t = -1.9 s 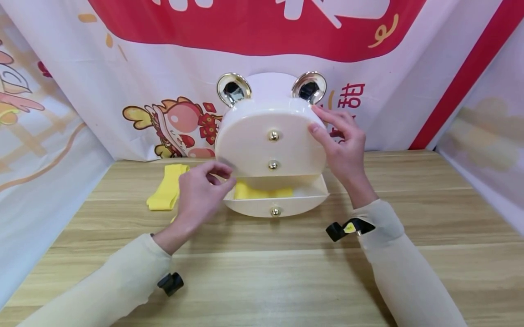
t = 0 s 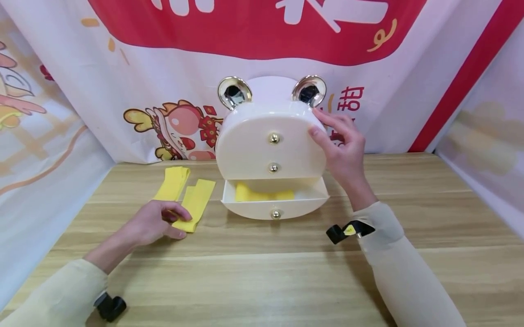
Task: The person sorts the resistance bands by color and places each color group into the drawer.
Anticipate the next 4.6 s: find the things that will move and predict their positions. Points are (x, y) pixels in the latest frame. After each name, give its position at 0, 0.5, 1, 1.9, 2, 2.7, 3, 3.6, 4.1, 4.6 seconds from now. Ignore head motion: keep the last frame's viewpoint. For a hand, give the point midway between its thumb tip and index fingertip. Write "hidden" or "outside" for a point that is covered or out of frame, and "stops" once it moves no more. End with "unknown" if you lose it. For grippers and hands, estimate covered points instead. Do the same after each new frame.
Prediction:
yellow resistance band: (195, 204) (196, 201) (191, 198) (189, 186) (190, 183) (219, 163) (245, 161) (294, 166) (310, 164) (290, 179)
left hand: (186, 226) (185, 212) (183, 200) (177, 165) (177, 162) (205, 136) (235, 137) (288, 145) (303, 141) (288, 162)

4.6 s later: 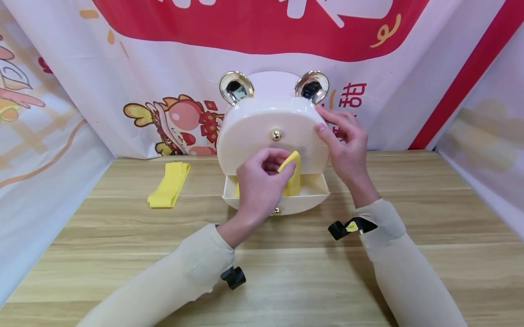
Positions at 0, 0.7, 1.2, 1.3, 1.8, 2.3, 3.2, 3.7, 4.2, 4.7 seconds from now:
yellow resistance band: (292, 176) (269, 184) (263, 190) stops
left hand: (289, 159) (269, 179) (257, 179) (253, 177) (236, 176) (201, 174) (165, 193) (166, 201) (162, 198) (168, 173)

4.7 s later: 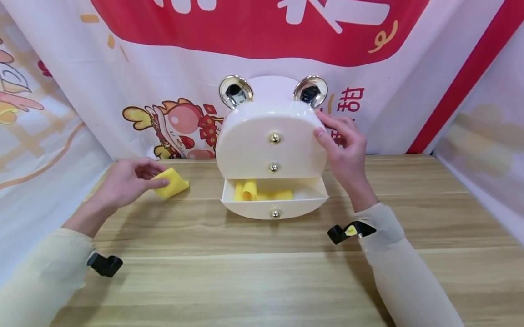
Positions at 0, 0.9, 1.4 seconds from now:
yellow resistance band: (170, 183) (198, 167) (239, 163)
left hand: (166, 176) (180, 144) (213, 137)

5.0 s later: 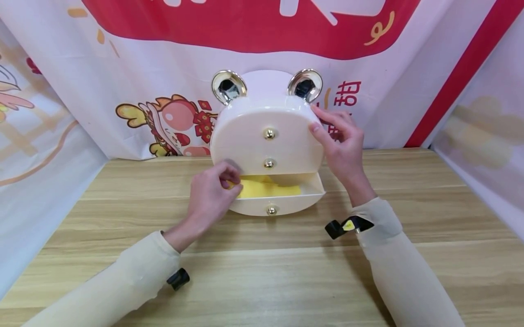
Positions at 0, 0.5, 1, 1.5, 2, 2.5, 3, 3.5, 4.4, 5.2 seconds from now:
white drawer with gold knob: (271, 199) (271, 199) (271, 199) (271, 199) (271, 200) (269, 197) (269, 188) (269, 186) stops
left hand: (237, 181) (231, 177) (234, 187) (263, 215) (267, 213) (265, 209) (265, 199) (266, 195) (265, 188) (264, 188)

